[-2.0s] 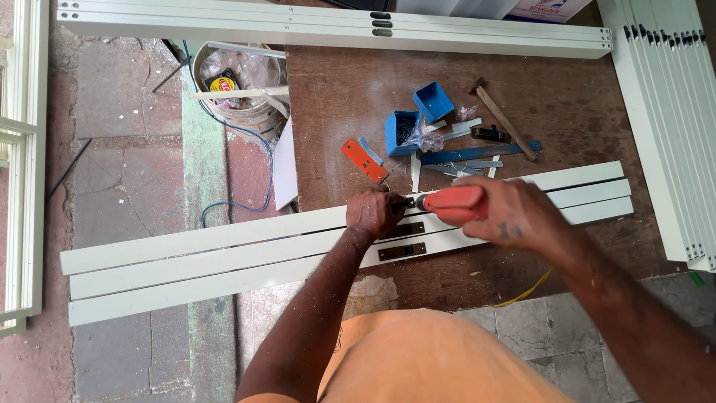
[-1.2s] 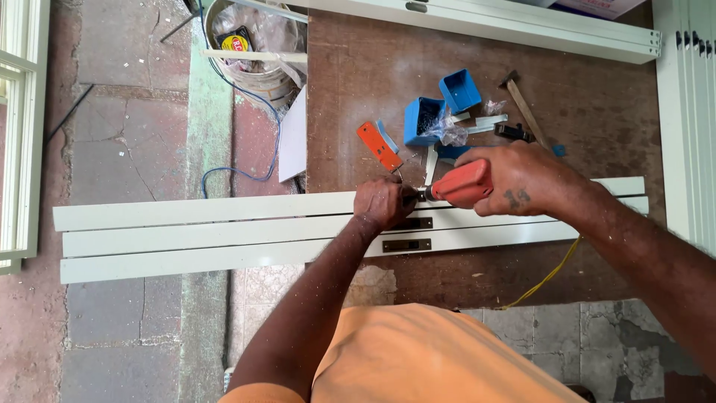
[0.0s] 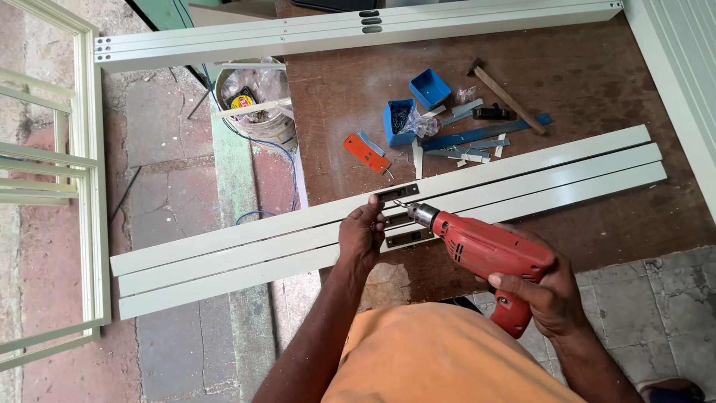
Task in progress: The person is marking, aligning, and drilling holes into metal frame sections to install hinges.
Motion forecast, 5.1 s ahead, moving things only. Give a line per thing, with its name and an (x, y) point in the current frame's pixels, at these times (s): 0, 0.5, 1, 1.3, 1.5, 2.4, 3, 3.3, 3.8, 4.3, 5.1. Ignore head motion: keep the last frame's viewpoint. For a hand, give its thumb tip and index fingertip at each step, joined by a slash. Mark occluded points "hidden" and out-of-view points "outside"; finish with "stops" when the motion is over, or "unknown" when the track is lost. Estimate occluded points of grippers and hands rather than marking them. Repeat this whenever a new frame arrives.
red electric drill: (490, 253) (484, 259) (484, 262) (496, 249) (507, 244) (481, 242) (460, 240) (452, 236) (427, 219) (419, 216) (551, 246)
left hand: (373, 199)/(380, 206) (371, 201)/(381, 206) (373, 202)/(384, 207) (375, 202)/(379, 203) (394, 221)/(386, 210) (397, 227)/(389, 222) (393, 226)/(386, 220) (393, 227)/(386, 219) (397, 228)/(389, 222) (395, 228)/(389, 223) (422, 221)/(400, 194)
right hand: (500, 281)/(500, 233) (488, 291)/(490, 241) (488, 294)/(491, 241) (500, 281)/(504, 231) (509, 275)/(510, 227) (483, 271)/(489, 223) (464, 271)/(468, 224) (456, 264)/(456, 218) (442, 247)/(418, 202) (436, 242)/(409, 201) (553, 274)/(566, 229)

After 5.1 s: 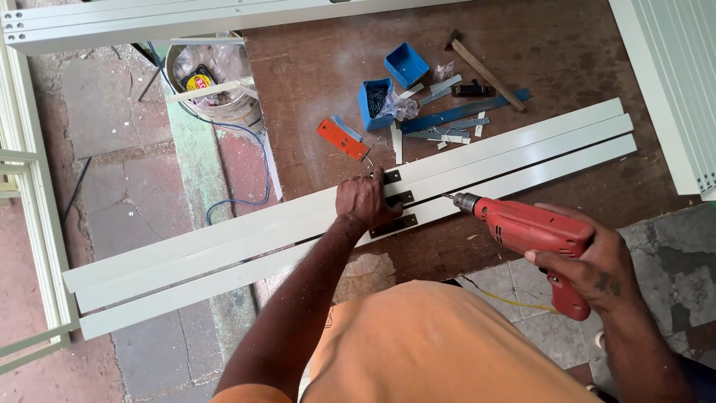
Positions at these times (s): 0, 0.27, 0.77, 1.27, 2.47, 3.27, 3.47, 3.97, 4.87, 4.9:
red electric drill: (530, 229) (526, 234) (518, 237) (497, 246) (498, 233) (473, 225) (472, 225) (450, 206) (442, 202) (439, 200)
left hand: (400, 207)/(375, 180) (396, 200)/(376, 175) (365, 182)/(373, 175) (381, 186)/(391, 190) (402, 211)/(380, 177) (402, 209)/(381, 173) (403, 210)/(381, 174) stops
right hand: (534, 258)/(544, 211) (526, 264)/(536, 215) (523, 271)/(531, 219) (501, 282)/(509, 227) (497, 263)/(510, 212) (476, 256)/(481, 205) (476, 255)/(480, 205) (470, 234)/(444, 187) (469, 231)/(435, 186) (469, 229)/(436, 184)

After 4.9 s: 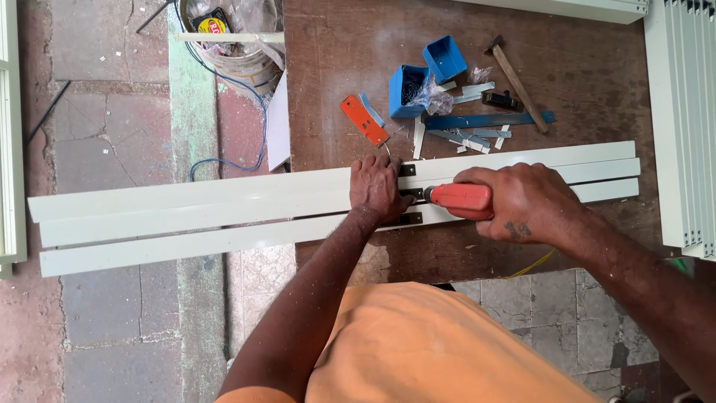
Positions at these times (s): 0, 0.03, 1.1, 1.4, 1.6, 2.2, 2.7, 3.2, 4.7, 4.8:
red electric drill: (462, 199) (460, 196) (513, 272) (492, 276) (491, 278) (484, 281) (485, 283) (497, 279) (526, 268) (530, 268)
left hand: (409, 201)/(396, 164) (409, 201)/(396, 164) (346, 199)/(355, 200) (356, 208)/(368, 204) (360, 207)/(372, 208) (364, 203)/(373, 213) (366, 203)/(377, 212) (370, 199)/(379, 209) (413, 229)/(407, 208) (415, 228)/(409, 210)
right hand: (485, 233)/(458, 181) (485, 231)/(460, 180) (513, 305)/(523, 254) (493, 311)/(502, 255) (491, 316)/(501, 257) (487, 320)/(495, 262) (486, 322)/(496, 263) (495, 317)/(510, 259) (522, 302)/(541, 251) (523, 304)/(542, 253)

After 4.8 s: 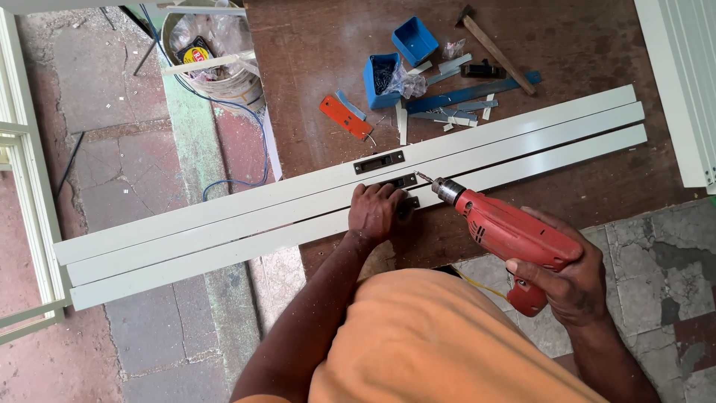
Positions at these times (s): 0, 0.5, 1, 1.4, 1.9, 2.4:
red electric drill: (516, 232) (517, 229) (476, 238) (440, 236) (420, 226) (408, 217)
left hand: (408, 213)/(400, 197) (402, 208)/(393, 194) (373, 215)/(369, 207) (373, 217)/(367, 211) stops
right hand: (513, 268)/(527, 215) (515, 263)/(532, 210) (481, 273)/(488, 217) (451, 269)/(445, 215) (434, 253)/(411, 203) (422, 249)/(399, 195)

